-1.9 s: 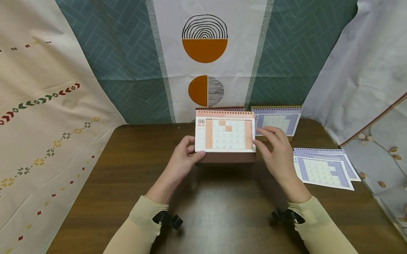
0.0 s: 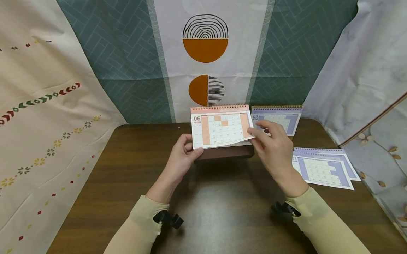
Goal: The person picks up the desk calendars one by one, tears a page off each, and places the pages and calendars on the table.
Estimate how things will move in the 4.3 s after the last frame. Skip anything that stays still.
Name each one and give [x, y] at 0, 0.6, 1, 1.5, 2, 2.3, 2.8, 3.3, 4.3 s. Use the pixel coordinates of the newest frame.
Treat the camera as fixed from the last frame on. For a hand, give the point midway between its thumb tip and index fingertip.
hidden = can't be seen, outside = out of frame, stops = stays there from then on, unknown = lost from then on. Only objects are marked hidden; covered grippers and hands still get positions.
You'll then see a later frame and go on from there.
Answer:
right hand: [248, 133] [244, 137] [244, 133] [242, 132] [242, 132] [242, 132] [244, 128] [240, 130] [248, 131]

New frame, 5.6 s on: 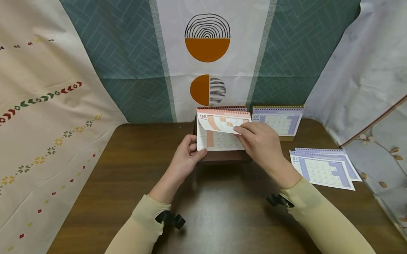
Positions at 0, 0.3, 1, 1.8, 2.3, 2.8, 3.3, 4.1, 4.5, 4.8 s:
pink desk calendar with brown base: [225, 136] [226, 137] [225, 142] [222, 146] [222, 148] [217, 151] [214, 151] [218, 151] [218, 153] [204, 152]
pink June calendar page: [225, 122] [225, 120] [223, 124] [221, 127] [227, 129] [258, 124] [278, 115] [283, 122] [304, 124] [315, 125]
left hand: [202, 146] [203, 147] [204, 149] [197, 146] [199, 147] [192, 151] [188, 151] [192, 149] [189, 149] [178, 150]
right hand: [234, 132] [224, 131] [228, 123] [225, 129] [235, 128] [270, 102] [295, 96] [300, 106] unknown

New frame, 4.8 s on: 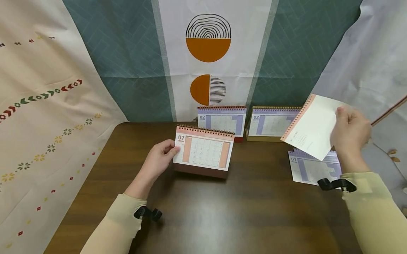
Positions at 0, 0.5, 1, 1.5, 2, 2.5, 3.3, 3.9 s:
pink desk calendar with brown base: [203, 152] [200, 154] [196, 152] [191, 149] [184, 147] [181, 148] [174, 147] [168, 141]
pink June calendar page: [314, 126] [323, 138] [328, 139] [313, 160] [320, 173] stops
left hand: [178, 149] [174, 151] [171, 151] [166, 150] [159, 149] [155, 149] [148, 149] [143, 144]
right hand: [337, 115] [345, 127] [334, 134] [310, 159] [300, 176] [277, 161] [196, 155] [189, 146]

